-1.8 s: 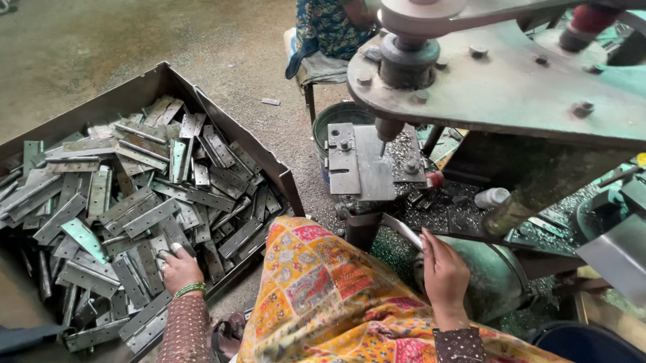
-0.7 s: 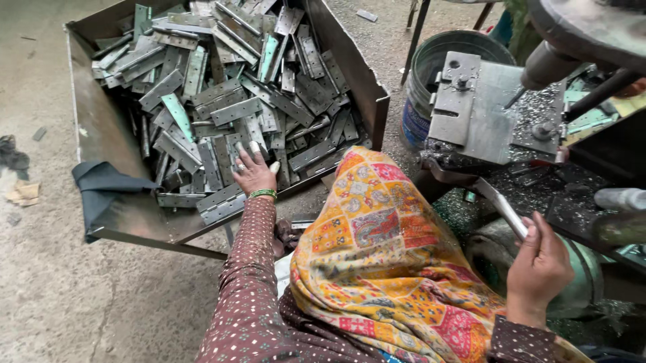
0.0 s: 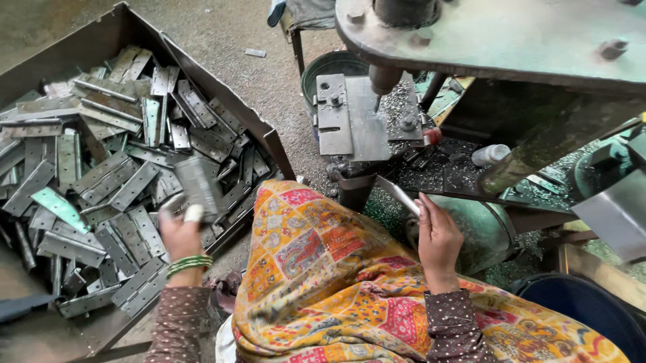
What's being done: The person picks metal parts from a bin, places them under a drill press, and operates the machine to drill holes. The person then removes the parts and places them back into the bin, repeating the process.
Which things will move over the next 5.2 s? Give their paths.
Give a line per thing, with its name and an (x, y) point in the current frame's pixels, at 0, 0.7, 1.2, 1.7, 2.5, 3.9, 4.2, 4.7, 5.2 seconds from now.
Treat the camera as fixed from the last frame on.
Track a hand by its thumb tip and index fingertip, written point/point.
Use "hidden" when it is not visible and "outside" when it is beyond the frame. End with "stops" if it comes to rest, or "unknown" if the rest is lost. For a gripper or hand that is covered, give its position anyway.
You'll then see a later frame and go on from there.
steel butt hinge: (197, 188) (373, 148) (371, 131) (370, 130) (365, 119) (365, 97) (367, 118) (369, 130) (354, 140)
drill press lever handle: (403, 198) (409, 199) (408, 198) (401, 226) (397, 224) (397, 225) (403, 214) (400, 214) (398, 213)
left hand: (193, 206)/(183, 198) (364, 180)/(357, 159) (377, 165)/(369, 146) (372, 160)/(369, 147) (368, 154)/(365, 144) (362, 127)/(361, 124) (372, 154)/(364, 159) (363, 143)/(354, 143) (350, 162)/(345, 138)
right hand: (423, 208)/(422, 195) (424, 208)/(422, 196) (413, 213)/(430, 219) (402, 236)/(416, 236) (398, 241)/(411, 237) (391, 238)/(408, 237) (416, 207)/(429, 200) stops

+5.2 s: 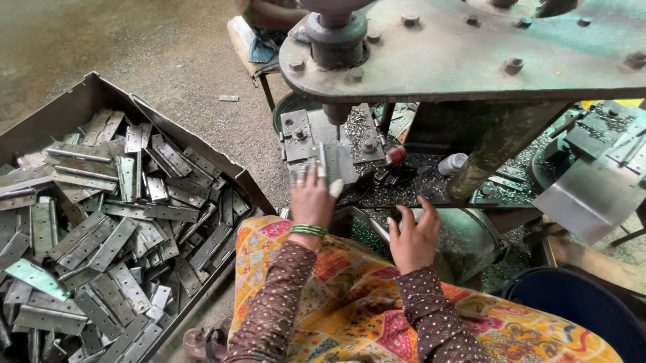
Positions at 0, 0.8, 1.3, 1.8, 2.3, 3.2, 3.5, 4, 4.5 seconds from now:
steel butt hinge: (323, 165) (334, 152) (331, 155) (331, 143) (328, 136) (330, 115) (321, 120) stops
steel butt hinge: (129, 288) (129, 288) (129, 288) (129, 288) (129, 288) (129, 288) (129, 288) (120, 279) (146, 249)
drill press lever handle: (376, 227) (369, 210) (372, 234) (381, 238) (376, 227) (386, 232) (385, 229) (378, 219) (378, 223)
left hand: (325, 186)/(317, 164) (339, 179)/(332, 167) (333, 184)/(330, 168) (336, 170)/(330, 160) (335, 170)/(332, 162) (332, 154)/(331, 150) (303, 182)/(295, 165) (155, 277)/(124, 285) (151, 252)/(133, 250)
right hand: (389, 218)/(403, 206) (379, 217)/(395, 236) (379, 234)/(389, 244) (380, 244)/(395, 245) (378, 237)/(393, 246) (384, 244)/(397, 241) (388, 227)/(399, 218) (392, 217)/(396, 215) (389, 224)/(391, 220)

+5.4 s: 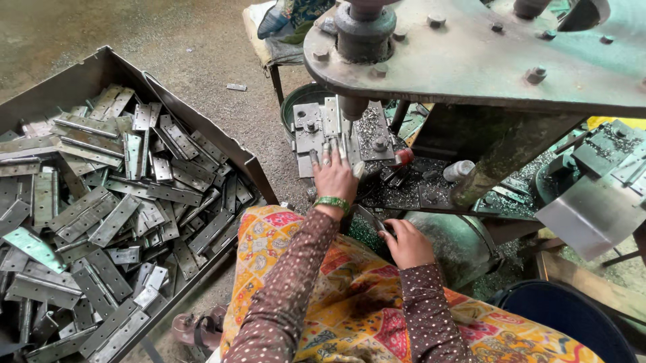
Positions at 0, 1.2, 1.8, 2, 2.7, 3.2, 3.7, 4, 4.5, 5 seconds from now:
steel butt hinge: (341, 147) (339, 134) (336, 132) (337, 126) (341, 118) (360, 181) (316, 138) (315, 153) (330, 157) (343, 152)
drill press lever handle: (372, 221) (383, 234) (377, 243) (378, 234) (380, 236) (382, 226) (379, 225) (378, 223) (379, 224) (379, 240)
left hand: (353, 169)/(340, 154) (343, 165)/(341, 161) (344, 158)/(342, 151) (341, 161)/(340, 159) (338, 145)/(337, 141) (353, 199)/(352, 190) (317, 138)/(305, 134) (324, 160)/(326, 148) (332, 187)/(320, 172) (354, 172)/(338, 158)
right hand: (383, 231)/(390, 222) (384, 249)/(395, 244) (378, 256)/(390, 252) (380, 250)/(390, 246) (376, 248)/(392, 251) (390, 220)/(403, 209) (389, 217)/(408, 200) (389, 217)/(409, 199) (389, 219)/(407, 201) (375, 257)/(394, 241)

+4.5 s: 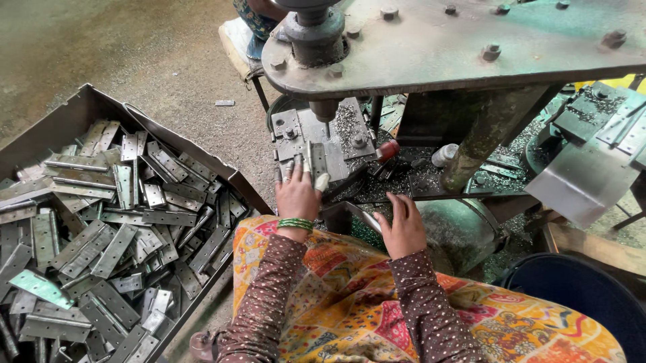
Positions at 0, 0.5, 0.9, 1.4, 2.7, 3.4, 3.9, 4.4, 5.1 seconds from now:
steel butt hinge: (309, 161) (322, 154) (324, 155) (319, 141) (315, 124) (316, 118) stops
steel butt hinge: (133, 348) (133, 348) (133, 348) (133, 348) (133, 348) (133, 348) (142, 339) (177, 234) (318, 172)
drill press lever handle: (367, 219) (377, 235) (375, 227) (376, 231) (379, 235) (379, 213) (383, 211) (372, 224) (370, 221)
left hand: (320, 190)/(307, 176) (338, 172)/(321, 160) (328, 176)/(326, 165) (331, 163)/(322, 156) (320, 152)/(318, 148) (187, 290)/(158, 291) (162, 325)/(156, 309) (175, 248)/(180, 234) (309, 188)/(304, 169)
right hand: (376, 213)/(391, 193) (375, 252)/(393, 234) (391, 247)/(394, 240) (381, 246)/(392, 239) (376, 245)/(392, 246) (394, 216)/(399, 215) (397, 215)/(404, 215) (381, 225)/(385, 219) (378, 228)/(384, 221)

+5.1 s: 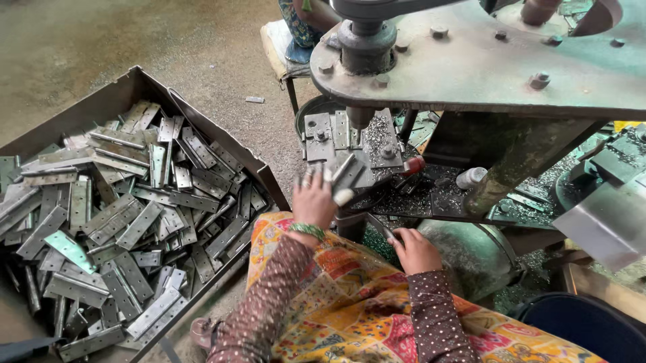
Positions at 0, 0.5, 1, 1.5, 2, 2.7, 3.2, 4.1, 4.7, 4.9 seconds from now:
steel butt hinge: (343, 173) (347, 160) (345, 149) (345, 142) (345, 144) (344, 137) (344, 136) (342, 138) (365, 194) (342, 164)
drill press lever handle: (384, 229) (387, 229) (391, 237) (391, 231) (389, 227) (387, 225) (389, 242) (388, 232) stops
left hand: (328, 188)/(326, 169) (354, 180)/(350, 168) (354, 171)/(350, 160) (354, 169)/(351, 164) (352, 170)/(349, 166) (351, 167)/(349, 166) (350, 169)/(349, 165) (352, 170)/(345, 169) (352, 194)/(351, 184) (331, 166)/(329, 158)
right hand: (391, 237)/(397, 231) (394, 242)/(402, 229) (395, 253)/(405, 249) (397, 250)/(410, 246) (393, 248)/(408, 246) (391, 246)/(404, 243) (390, 258)/(402, 251) (396, 230)/(409, 221) (400, 226)/(413, 214) (397, 225)/(414, 214)

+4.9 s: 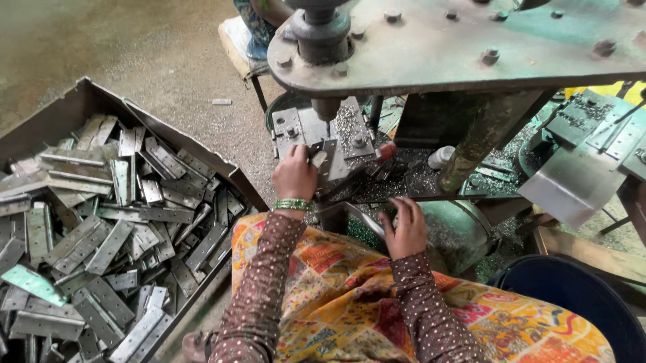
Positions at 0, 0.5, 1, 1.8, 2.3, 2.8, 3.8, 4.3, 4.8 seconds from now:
steel butt hinge: (318, 158) (303, 157) (303, 159) (324, 157) (322, 155) (322, 153) (322, 141) (321, 140) (321, 130)
left hand: (309, 161)/(305, 154) (291, 164)/(290, 150) (306, 169)/(290, 162) (342, 167)/(324, 159) (334, 166)/(320, 153) (331, 175)/(322, 163) (327, 166)/(322, 156) (328, 166)/(323, 159) (328, 156)/(325, 149)
right hand: (379, 212)/(395, 199) (379, 212)/(391, 201) (379, 213)/(391, 203) (371, 228)/(384, 210) (375, 245)/(384, 238) (373, 247)/(386, 241) (370, 231)/(381, 226) (373, 244)/(383, 235) (378, 242)/(387, 232)

